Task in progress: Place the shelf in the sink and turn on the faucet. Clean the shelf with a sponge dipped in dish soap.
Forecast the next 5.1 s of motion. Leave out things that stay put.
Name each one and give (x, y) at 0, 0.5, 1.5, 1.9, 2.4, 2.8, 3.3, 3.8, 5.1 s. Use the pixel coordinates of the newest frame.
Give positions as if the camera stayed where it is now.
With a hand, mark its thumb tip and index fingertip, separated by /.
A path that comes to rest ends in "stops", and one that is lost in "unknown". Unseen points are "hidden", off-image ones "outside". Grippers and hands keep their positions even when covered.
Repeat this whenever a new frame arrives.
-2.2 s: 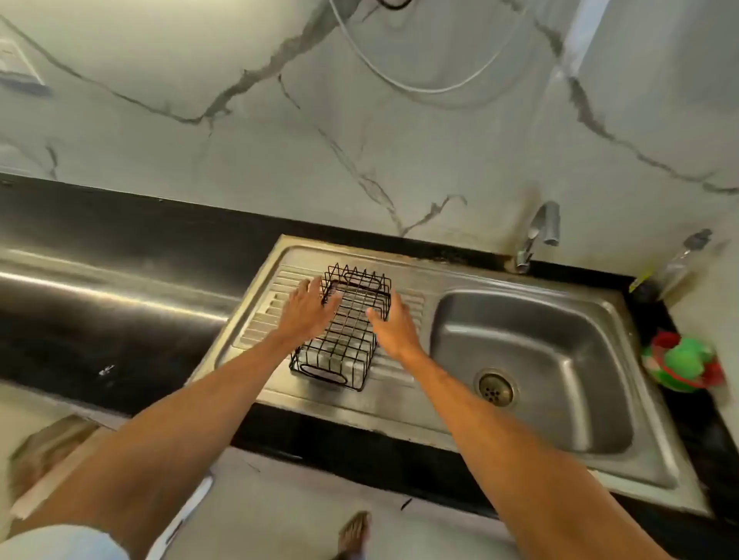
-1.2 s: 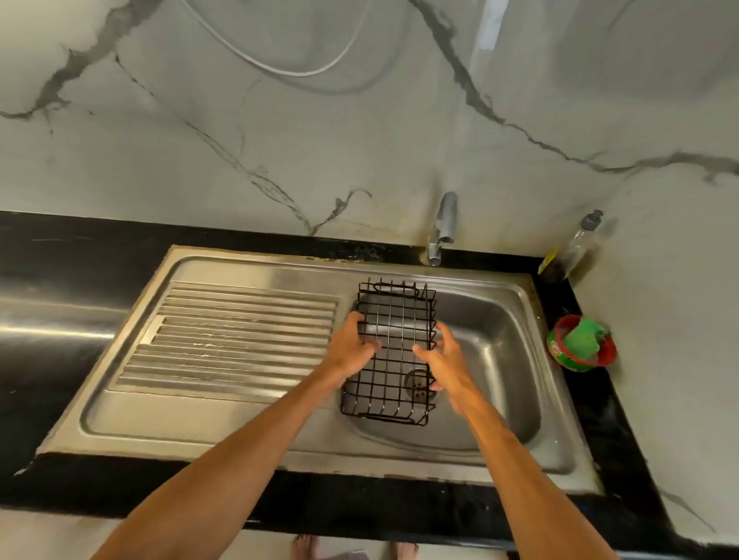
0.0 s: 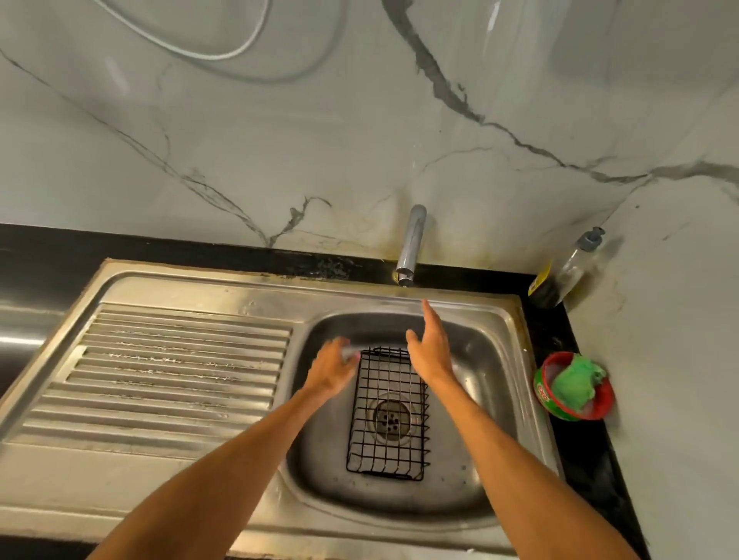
green sponge: (577, 382) (577, 382) (578, 370) (569, 368) (563, 369) (573, 370) (528, 350) (444, 401) (457, 400)
left hand: (359, 354)/(348, 342) (353, 305)/(345, 287) (424, 388)/(425, 375) (426, 381)/(428, 369) (414, 386)/(415, 374) (413, 385)/(415, 372) (402, 381)/(402, 363) (417, 413)/(363, 370) (427, 405)/(377, 372)
right hand: (409, 332)/(426, 298) (396, 311)/(387, 269) (569, 377)/(586, 371) (566, 375)/(594, 359) (572, 373)/(574, 359) (571, 377)/(578, 354) (524, 353)/(537, 326) (450, 412)/(448, 383) (460, 402)/(462, 383)

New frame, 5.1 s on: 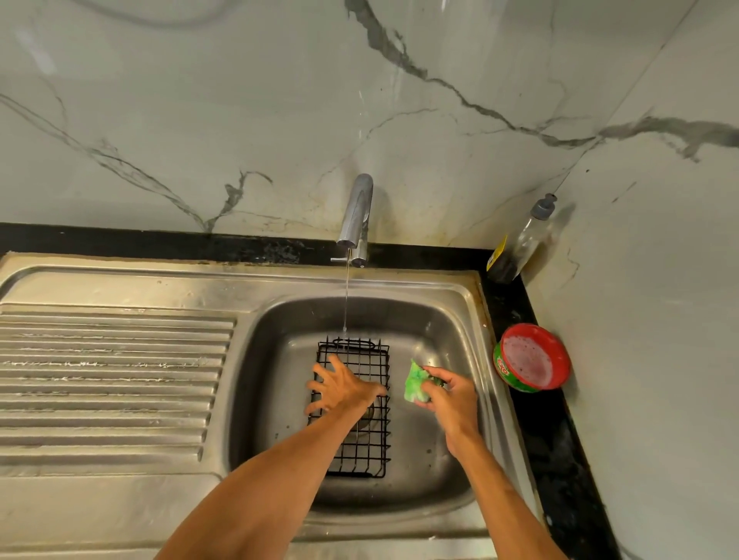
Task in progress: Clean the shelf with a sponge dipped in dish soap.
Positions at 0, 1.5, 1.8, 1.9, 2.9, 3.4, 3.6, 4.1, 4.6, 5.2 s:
black wire shelf basket: (352, 408) (337, 387) (339, 401) (335, 391) (322, 374) (312, 364) (300, 360) (310, 358) (315, 345) (325, 341)
green sponge: (418, 383) (339, 335) (360, 313) (354, 352) (330, 375) (376, 362) (339, 373) (354, 350) (354, 321) (353, 322)
left hand: (388, 392)/(336, 361) (320, 377)/(299, 349) (320, 388)/(314, 364) (314, 379)/(309, 358) (312, 358)/(305, 356) (299, 362)/(269, 358) (301, 376)/(270, 372) (327, 375)/(284, 381) (328, 362)/(285, 366) (329, 358)/(292, 366)
right hand: (420, 385)/(422, 365) (347, 351)/(329, 328) (363, 321)/(351, 301) (357, 369)/(345, 350) (337, 382)/(321, 367) (390, 379)/(378, 363) (364, 396)/(344, 384) (363, 367)/(351, 343) (366, 343)/(361, 320) (368, 339)/(359, 316)

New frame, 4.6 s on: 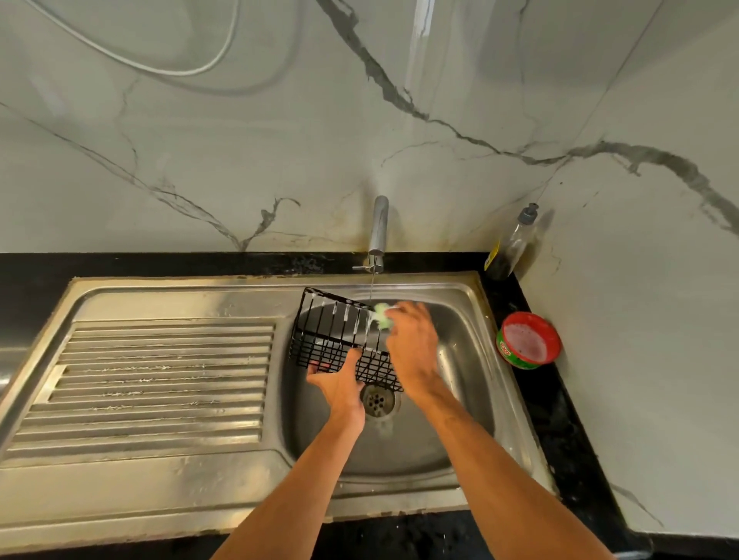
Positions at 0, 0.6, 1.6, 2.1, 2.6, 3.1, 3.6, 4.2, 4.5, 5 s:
black wire shelf basket: (346, 339) (355, 336) (394, 321) (389, 328) (352, 334) (343, 324) (354, 318) (375, 338) (395, 334) (396, 326)
green sponge: (382, 315) (381, 316) (365, 283) (340, 307) (397, 307) (403, 302) (436, 308) (417, 301) (417, 290) (443, 287)
left hand: (361, 352)/(323, 358) (361, 348)/(329, 359) (393, 335)/(356, 343) (387, 344)/(356, 351) (359, 345)/(326, 359) (349, 335)/(317, 352) (351, 332)/(356, 334) (355, 371)/(384, 380) (382, 378)/(324, 337) (389, 357)/(363, 311)
right hand: (393, 332)/(388, 314) (395, 329)/(386, 311) (380, 293)/(366, 274) (354, 317)/(333, 299) (407, 326)/(398, 302) (416, 315)/(406, 291) (432, 318)/(432, 301) (413, 322)/(413, 299) (418, 306)/(416, 288) (440, 301)/(443, 284)

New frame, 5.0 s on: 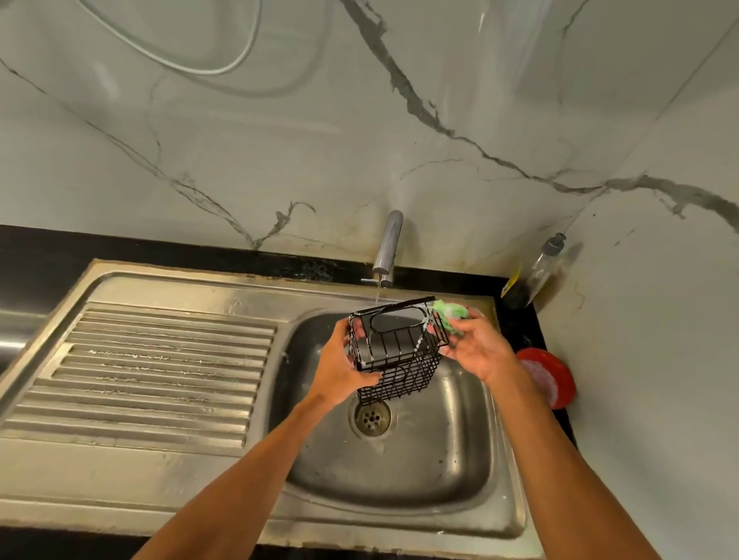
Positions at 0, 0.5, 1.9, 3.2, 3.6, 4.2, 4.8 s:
black wire shelf basket: (396, 349) (394, 346) (381, 346) (370, 347) (375, 347) (359, 349) (347, 346)
green sponge: (450, 314) (454, 313) (354, 309) (360, 328) (355, 301) (377, 304) (418, 328)
left hand: (384, 380)/(364, 328) (378, 373)/(363, 321) (371, 370)/(352, 314) (361, 373)/(341, 319) (363, 373)/(345, 317) (351, 377)/(328, 318) (333, 381)/(304, 327)
right hand: (446, 328)/(451, 310) (451, 324)/(447, 307) (368, 326)/(352, 307) (378, 342)/(358, 321) (369, 317)/(355, 293) (392, 321)/(373, 299) (424, 339)/(423, 316)

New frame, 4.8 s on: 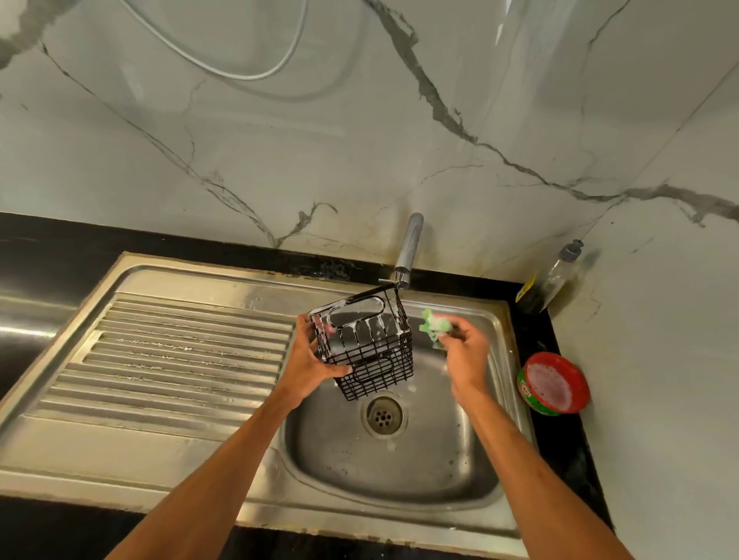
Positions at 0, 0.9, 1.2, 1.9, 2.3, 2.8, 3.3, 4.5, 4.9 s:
black wire shelf basket: (365, 342) (392, 369) (400, 355) (397, 339) (392, 340) (383, 342) (376, 343) (377, 346) (373, 359)
green sponge: (435, 327) (425, 332) (438, 332) (384, 302) (382, 308) (423, 301) (408, 301) (470, 326) (430, 308)
left hand: (351, 376)/(324, 322) (379, 383)/(359, 325) (380, 372)/(360, 316) (381, 361)/(365, 306) (374, 367)/(356, 312) (367, 367)/(348, 311) (365, 368)/(341, 309) (355, 377)/(322, 320) (347, 419)/(317, 367)
right hand: (441, 338)/(441, 315) (424, 339)/(420, 326) (442, 337)/(436, 325) (400, 313)/(387, 293) (401, 333)/(382, 313) (434, 318)/(424, 294) (428, 321)/(409, 298) (475, 337)/(479, 319) (437, 318)/(434, 305)

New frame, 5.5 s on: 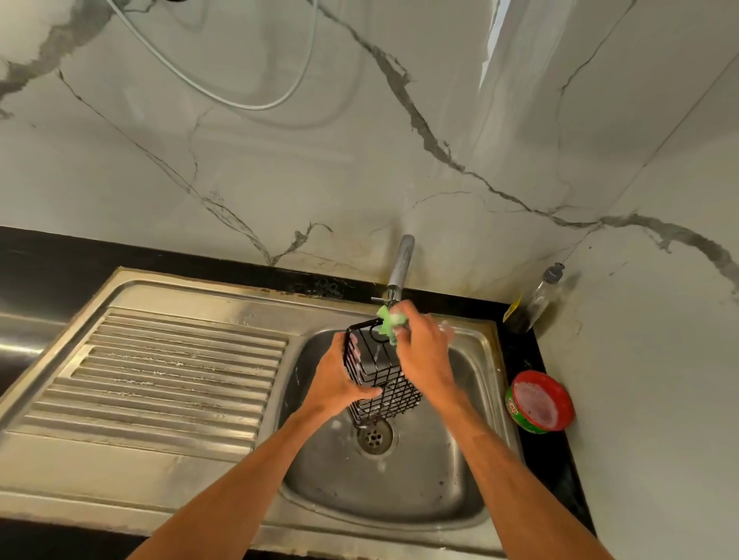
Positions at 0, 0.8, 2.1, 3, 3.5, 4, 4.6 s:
black wire shelf basket: (381, 372) (394, 354) (374, 364) (376, 383) (386, 381) (381, 374) (365, 365)
green sponge: (389, 322) (353, 321) (402, 307) (379, 319) (413, 309) (392, 302) (379, 314)
left hand: (384, 395)/(360, 347) (389, 382)/(367, 328) (373, 360)/(341, 321) (385, 343)/(347, 329) (374, 344)/(335, 316) (362, 338)/(341, 327) (351, 326)/(313, 319)
right hand: (398, 329)/(389, 314) (379, 342)/(352, 323) (409, 334)/(403, 309) (387, 353)/(367, 332) (419, 329)/(413, 307) (405, 323)/(393, 302) (393, 334)/(377, 316)

